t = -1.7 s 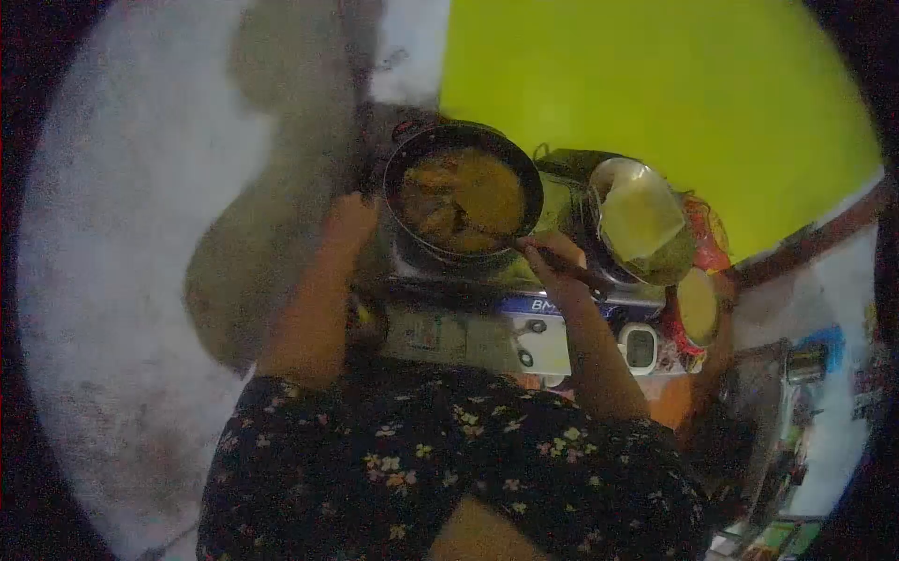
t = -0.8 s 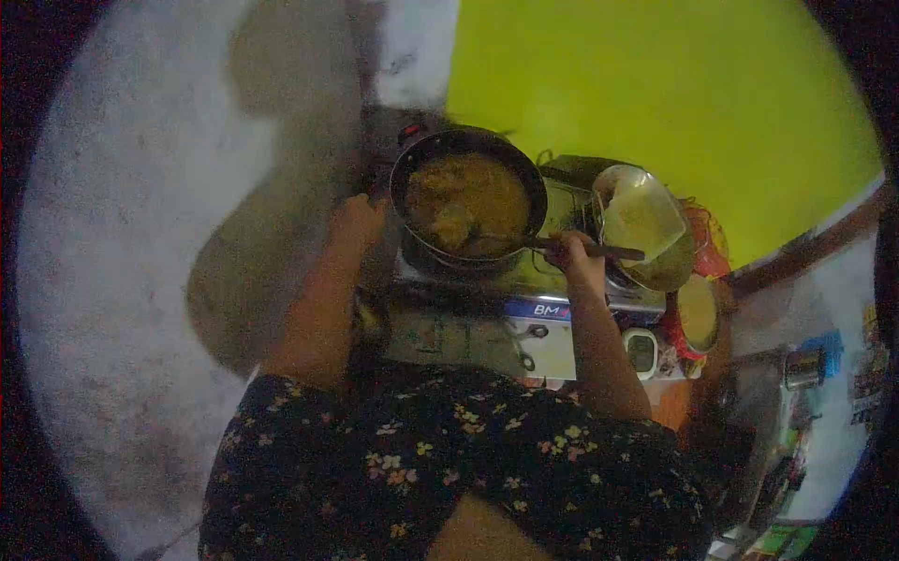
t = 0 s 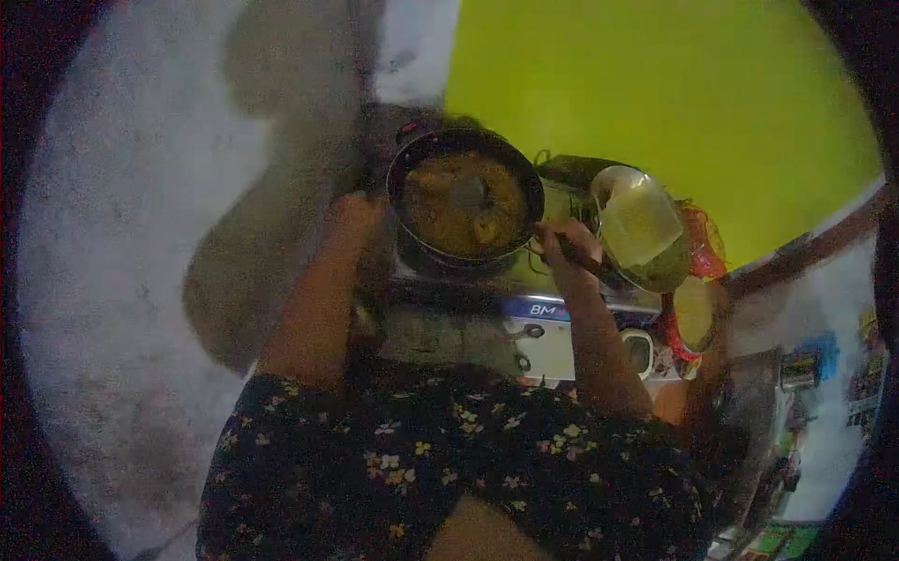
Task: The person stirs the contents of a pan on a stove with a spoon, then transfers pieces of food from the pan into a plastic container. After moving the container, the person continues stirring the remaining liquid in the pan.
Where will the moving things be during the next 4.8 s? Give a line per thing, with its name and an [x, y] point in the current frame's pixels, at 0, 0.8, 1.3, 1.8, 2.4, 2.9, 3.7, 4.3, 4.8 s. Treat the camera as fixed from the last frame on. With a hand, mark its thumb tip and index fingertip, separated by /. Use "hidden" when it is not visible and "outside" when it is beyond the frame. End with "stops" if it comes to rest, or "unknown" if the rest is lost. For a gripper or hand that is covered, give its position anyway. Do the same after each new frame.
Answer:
long spoon with dark wooden handle: [537, 226] [549, 230] [536, 237] [526, 240] [546, 245] [543, 243] [558, 224] [544, 233] [557, 227]
right hand: [545, 233]/[544, 227] [556, 228]/[555, 228] [543, 234]/[544, 233] [534, 242]/[533, 243] [560, 231]/[559, 237] [569, 234]/[569, 233] [569, 228]/[567, 227] [555, 235]/[555, 233] [575, 223]/[567, 225]

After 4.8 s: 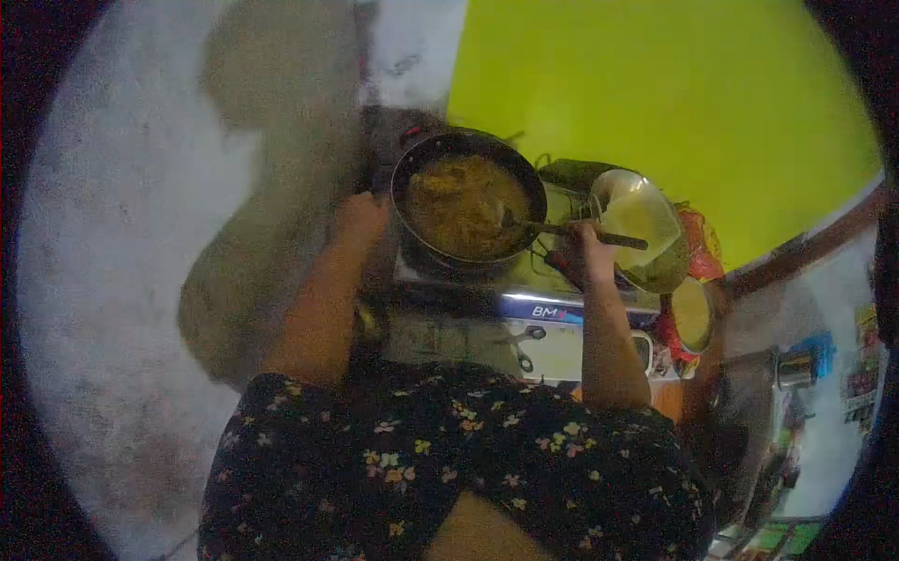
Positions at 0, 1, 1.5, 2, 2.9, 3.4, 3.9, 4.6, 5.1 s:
long spoon with dark wooden handle: [560, 230] [544, 255] [546, 255] [559, 250] [709, 262] [706, 256] [711, 247] [577, 205] [547, 209]
small yellow curried food piece: hidden hidden [459, 236] [472, 224] [654, 219] [637, 246] stops
left hand: [386, 201]/[369, 207] [391, 195]/[372, 198] [385, 200]/[366, 203] [388, 197]/[370, 203] [596, 240]/[589, 218] [626, 253]/[623, 232] [615, 246]/[608, 225] [441, 218]/[420, 191] [390, 181]/[363, 174]
right hand: [578, 226]/[570, 228] [554, 254]/[553, 253] [564, 250]/[560, 251] [584, 244]/[577, 244] [720, 263]/[718, 265] [711, 260]/[712, 253] [729, 248]/[722, 246] [576, 206]/[576, 201] [553, 206]/[550, 210]

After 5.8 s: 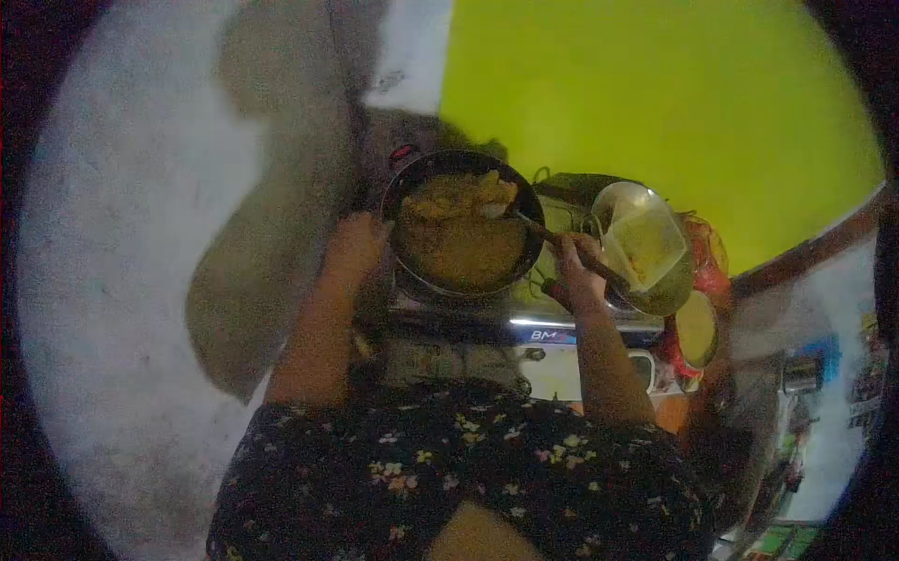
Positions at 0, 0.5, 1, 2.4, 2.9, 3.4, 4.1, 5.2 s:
long spoon with dark wooden handle: [551, 238] [501, 240] [532, 225] [533, 224] [543, 243] [530, 261] [528, 274] [522, 284]
right hand: [562, 241]/[559, 242] [505, 272]/[505, 256] [535, 230]/[538, 226] [550, 224]/[546, 223] [569, 239]/[559, 239] [541, 254]/[536, 260] [533, 270]/[530, 272] [521, 290]/[520, 283]

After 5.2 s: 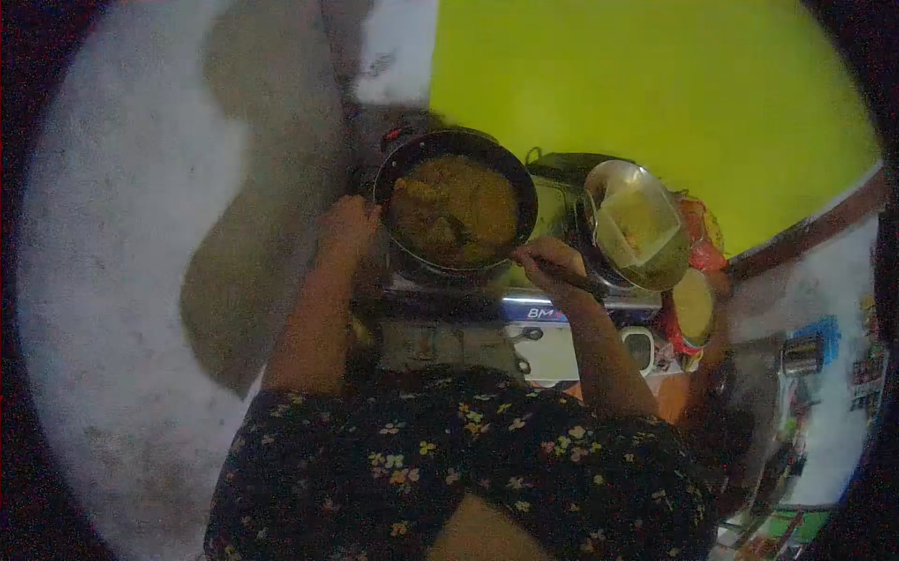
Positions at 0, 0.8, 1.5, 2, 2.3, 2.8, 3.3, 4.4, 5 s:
long spoon with dark wooden handle: [521, 255] [529, 256] [531, 253] [546, 247] [565, 240] [686, 239] [685, 253] [696, 228] [563, 214]
long yellow curried food piece: hidden [444, 239] [449, 239] [456, 241] [473, 235] [606, 193] [622, 226] [626, 240] [626, 240]
left hand: [374, 210]/[357, 208] [375, 210]/[356, 209] [377, 213]/[358, 209] [373, 207]/[351, 197] [399, 203]/[373, 185] [514, 235]/[506, 206] [588, 244]/[573, 218] [561, 244]/[545, 213] [398, 227]/[385, 218]
right hand: [520, 262]/[519, 255] [538, 258]/[538, 257] [546, 253]/[545, 254] [562, 237]/[556, 241] [587, 233]/[584, 230] [711, 244]/[704, 240] [696, 253]/[693, 250] [716, 236]/[707, 232] [570, 231]/[565, 218]

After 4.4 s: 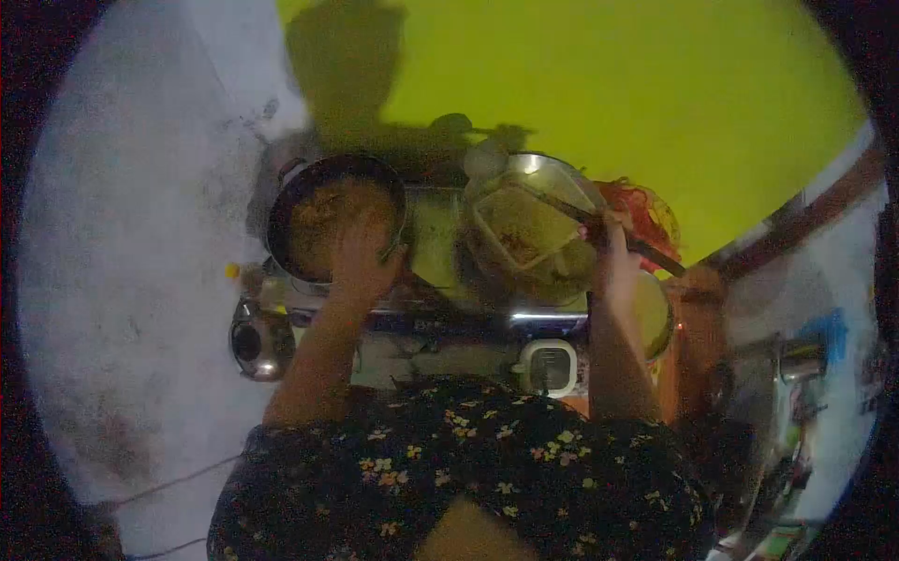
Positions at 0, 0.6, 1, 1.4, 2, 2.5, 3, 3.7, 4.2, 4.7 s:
long spoon with dark wooden handle: [577, 213] [386, 220] [375, 214] [379, 235] [379, 231] [374, 234] [382, 230] [362, 220] [364, 210] [389, 209]
left hand: [397, 250]/[381, 220] [264, 247]/[263, 240] [249, 229]/[238, 223] [265, 229]/[254, 223] stops
right hand: [608, 220]/[597, 217] [392, 236]/[390, 223] [379, 217]/[382, 216] [387, 228]/[386, 230] [374, 229]/[378, 232] [387, 222]/[388, 227] [389, 220]/[395, 226] [369, 231]/[367, 220] [369, 207]/[373, 209] [399, 203]/[402, 203]

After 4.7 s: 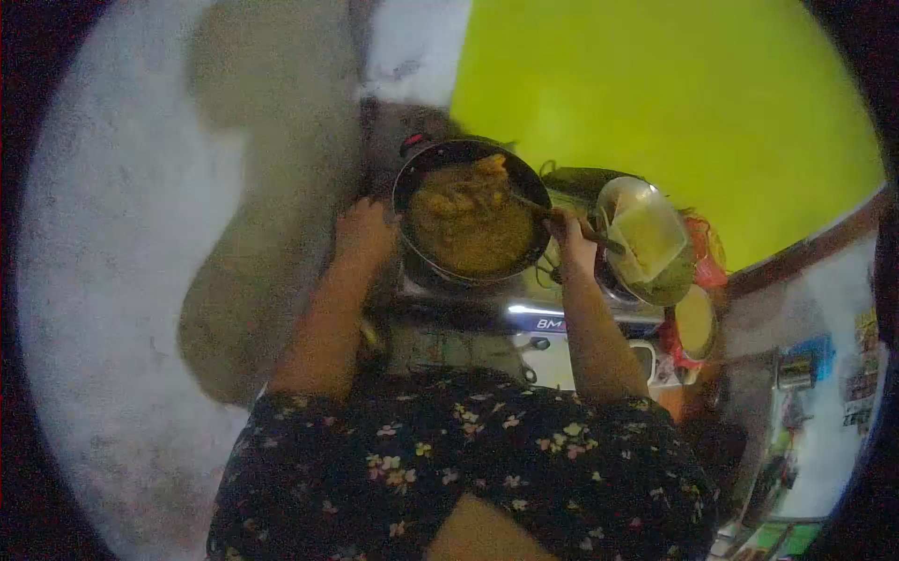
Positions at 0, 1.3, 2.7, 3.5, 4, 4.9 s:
long spoon with dark wooden handle: [551, 215] [524, 215] [547, 249] [555, 244] [560, 232] [553, 222]
right hand: [568, 212]/[562, 211] [528, 248]/[525, 229] [578, 233]/[567, 240] [582, 231]/[578, 231] [580, 223]/[577, 223] [567, 214]/[561, 220]

